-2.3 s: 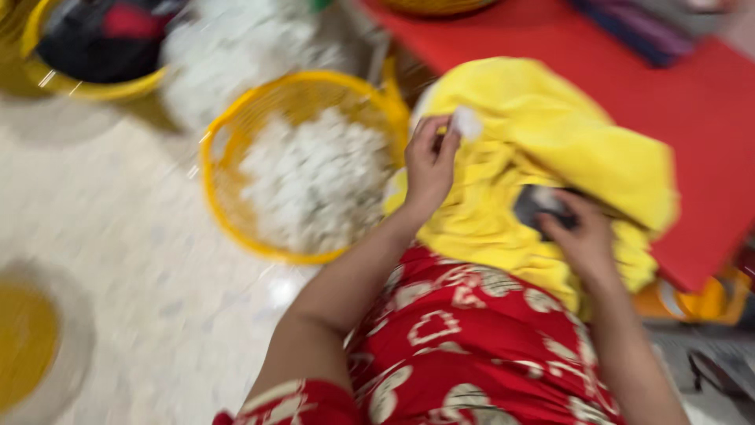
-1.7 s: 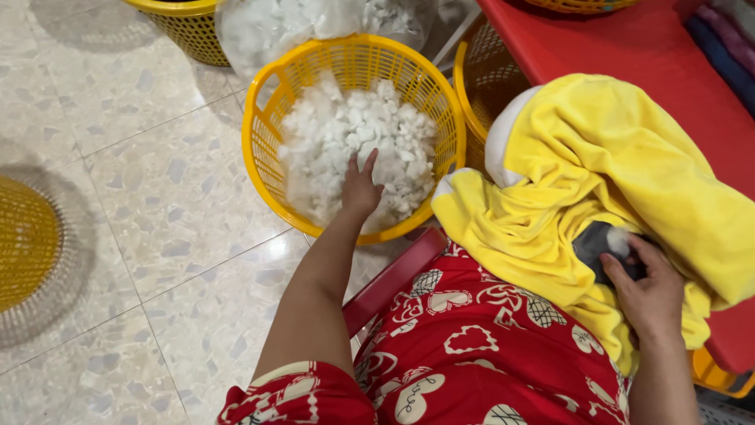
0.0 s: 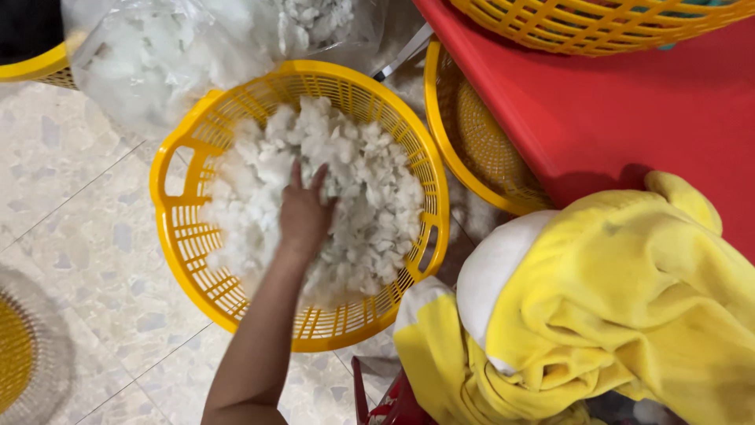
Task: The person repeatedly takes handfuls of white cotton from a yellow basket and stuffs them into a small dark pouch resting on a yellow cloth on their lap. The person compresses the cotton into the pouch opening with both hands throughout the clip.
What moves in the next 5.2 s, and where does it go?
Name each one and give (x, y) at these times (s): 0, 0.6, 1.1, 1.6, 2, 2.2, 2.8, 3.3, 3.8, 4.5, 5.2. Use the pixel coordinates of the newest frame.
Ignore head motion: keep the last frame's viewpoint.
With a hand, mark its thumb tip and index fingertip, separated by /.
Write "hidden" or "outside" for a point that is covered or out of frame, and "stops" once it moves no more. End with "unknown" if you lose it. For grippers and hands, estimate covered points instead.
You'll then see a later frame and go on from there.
yellow plush cloth: hidden hidden hidden (665, 341) outside outside outside (684, 420) (684, 401) outside outside
small dark gray pouch: hidden hidden hidden (677, 408) outside outside outside outside outside outside outside
left hand: (342, 203)/(326, 166) (333, 184)/(328, 170) (337, 249)/(337, 219) (280, 260)/(280, 233) outside outside outside/(657, 381) outside/(661, 408) outside/(660, 408) outside outside

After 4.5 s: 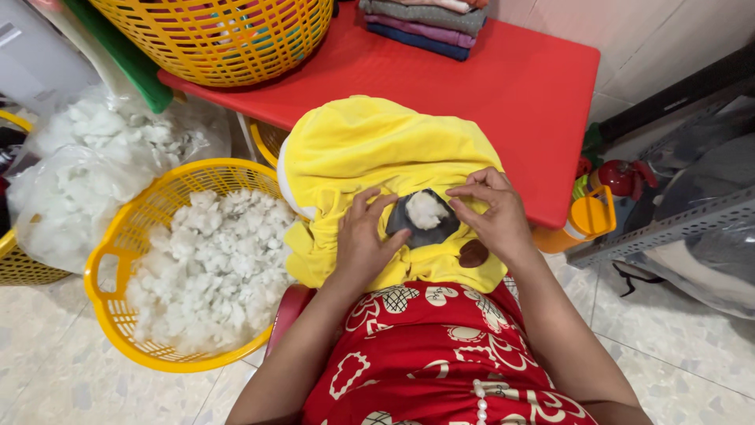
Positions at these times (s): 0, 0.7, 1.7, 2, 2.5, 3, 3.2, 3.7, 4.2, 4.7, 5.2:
white cotton wad: (425, 210) (423, 208) (417, 206) (405, 204) (416, 198) (369, 199) (386, 214) (401, 211) (394, 205) (357, 192) (394, 223)
left hand: (405, 236)/(394, 199) (395, 206)/(391, 201) (401, 199)/(402, 187) (383, 200)/(384, 190) (405, 206)/(406, 188) (378, 200)/(375, 185) (396, 219)/(393, 192) (410, 212)/(409, 200) (398, 197)/(398, 197) (369, 187)/(368, 179) (408, 225)/(410, 205)
right hand: (453, 206)/(451, 192) (450, 204)/(453, 196) (446, 201)/(444, 183) (429, 213)/(431, 191) (442, 200)/(441, 190) (423, 226)/(424, 180) (416, 233)/(412, 186) (422, 231)/(417, 189) (416, 231)/(415, 199) (410, 224)/(406, 198) (455, 197)/(448, 192)

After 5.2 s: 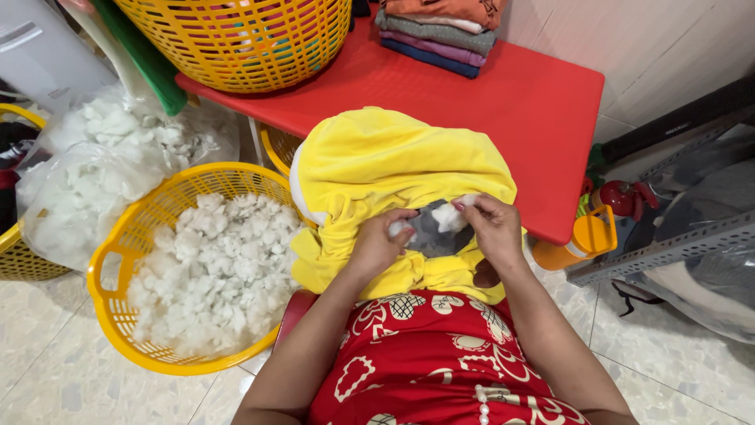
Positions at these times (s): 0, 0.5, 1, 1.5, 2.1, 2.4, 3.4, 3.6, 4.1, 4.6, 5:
small dark gray pouch: (436, 231) (439, 232) (444, 243) (441, 239) (429, 243) (429, 243) (425, 233) (425, 232) (435, 234) (422, 246) (421, 238)
white cotton wad: (400, 230) (410, 232) (409, 227) (407, 222) (387, 208) (402, 216) (430, 221) (424, 217) (463, 202) (402, 221) (391, 223)
left hand: (414, 232)/(417, 213) (420, 235)/(430, 210) (419, 241)/(429, 232) (425, 221)/(427, 197) (399, 202)/(399, 197) (412, 213)/(415, 200) (281, 187)/(280, 180) (411, 232)/(401, 207) (428, 245)/(415, 214) (400, 221)/(402, 205) (392, 225)/(393, 209)
right hand: (462, 207)/(455, 201) (452, 211)/(449, 211) (488, 196)/(484, 192) (491, 195)/(487, 189) (509, 184)/(509, 179) (423, 220)/(418, 206) (453, 218)/(451, 205) (434, 230)/(434, 206) (474, 201)/(473, 194) (432, 230)/(428, 207) (428, 225)/(426, 217)

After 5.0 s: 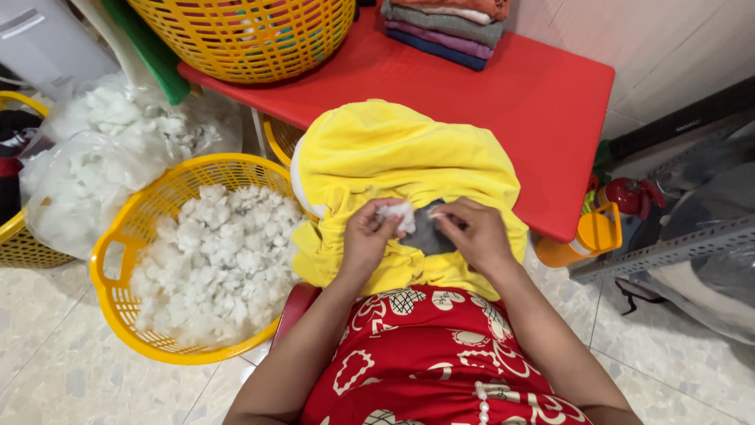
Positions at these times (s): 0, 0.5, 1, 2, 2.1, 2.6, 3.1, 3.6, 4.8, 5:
white cotton wad: (398, 216) (403, 213) (272, 166) hidden hidden hidden hidden hidden hidden hidden
white cotton wad: hidden hidden (431, 213) (431, 221) (433, 220) (426, 219) (443, 213) (439, 213) (404, 209) (412, 219)
left hand: (400, 218)/(400, 202) (405, 217)/(406, 197) (275, 179)/(264, 171) (427, 246)/(408, 221) (426, 246)/(407, 221) (427, 247)/(410, 223) (427, 248)/(406, 219) (448, 238)/(423, 200) (406, 213)/(412, 198) (404, 223)/(413, 209)
right hand: (436, 219)/(435, 210) (469, 198)/(467, 188) (437, 216)/(432, 194) (451, 214)/(449, 210) (457, 210)/(455, 206) (427, 223)/(428, 209) (463, 198)/(460, 193) (445, 231)/(440, 192) (437, 227)/(441, 190) (440, 230)/(440, 212)

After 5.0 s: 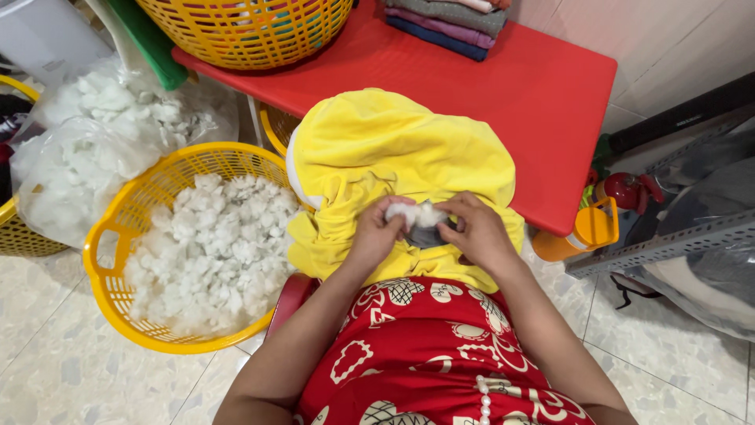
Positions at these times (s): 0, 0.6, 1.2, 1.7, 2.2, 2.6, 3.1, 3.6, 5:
white cotton wad: (413, 215) (414, 222) (423, 211) (400, 212) (208, 216) hidden hidden hidden hidden
left hand: (405, 219)/(414, 205) (407, 227)/(416, 215) (408, 220)/(416, 203) (411, 217)/(412, 201) (226, 211)/(211, 203) (231, 193)/(221, 190) (424, 233)/(408, 213) (428, 242)/(406, 212) (425, 230)/(421, 209)
right hand: (441, 226)/(440, 208) (432, 229)/(430, 208) (459, 202)/(452, 193) (403, 240)/(417, 168) (414, 221)/(410, 174) (461, 219)/(458, 204) (435, 230)/(439, 215) (458, 210)/(454, 212) (450, 221)/(450, 212)

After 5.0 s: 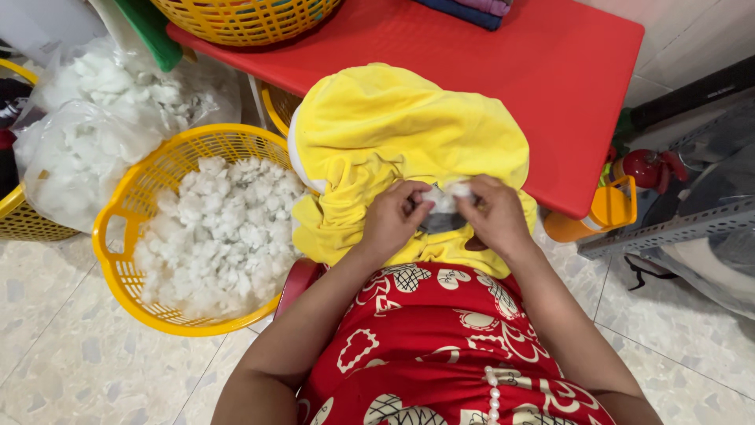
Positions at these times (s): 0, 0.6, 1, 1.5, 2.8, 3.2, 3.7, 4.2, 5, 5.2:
small dark gray pouch: (442, 215) (439, 211) (435, 209) (432, 207) (438, 211) (440, 212) (444, 208) (453, 226) (441, 224) (436, 222)
white cotton wad: (446, 195) (456, 192) (408, 194) (248, 195) hidden hidden hidden hidden hidden hidden
white cotton wad: hidden hidden hidden (437, 195) (443, 201) (442, 199) (457, 196) (451, 198) (442, 211) (436, 215)
left hand: (431, 210)/(427, 187) (432, 218)/(427, 187) (417, 192)/(416, 169) (260, 185)/(232, 188) (430, 232)/(416, 199) (429, 231)/(415, 195) (428, 229)/(417, 195) (443, 216)/(437, 184) (430, 215)/(427, 203) (433, 227)/(426, 209)
right hand: (457, 200)/(457, 190) (464, 190)/(461, 193) (420, 217)/(418, 180) (438, 209)/(436, 183) (450, 201)/(448, 193) (453, 195)/(454, 190) (473, 186)/(471, 183) (464, 197)/(462, 198) (455, 217)/(455, 204) (442, 231)/(438, 208)

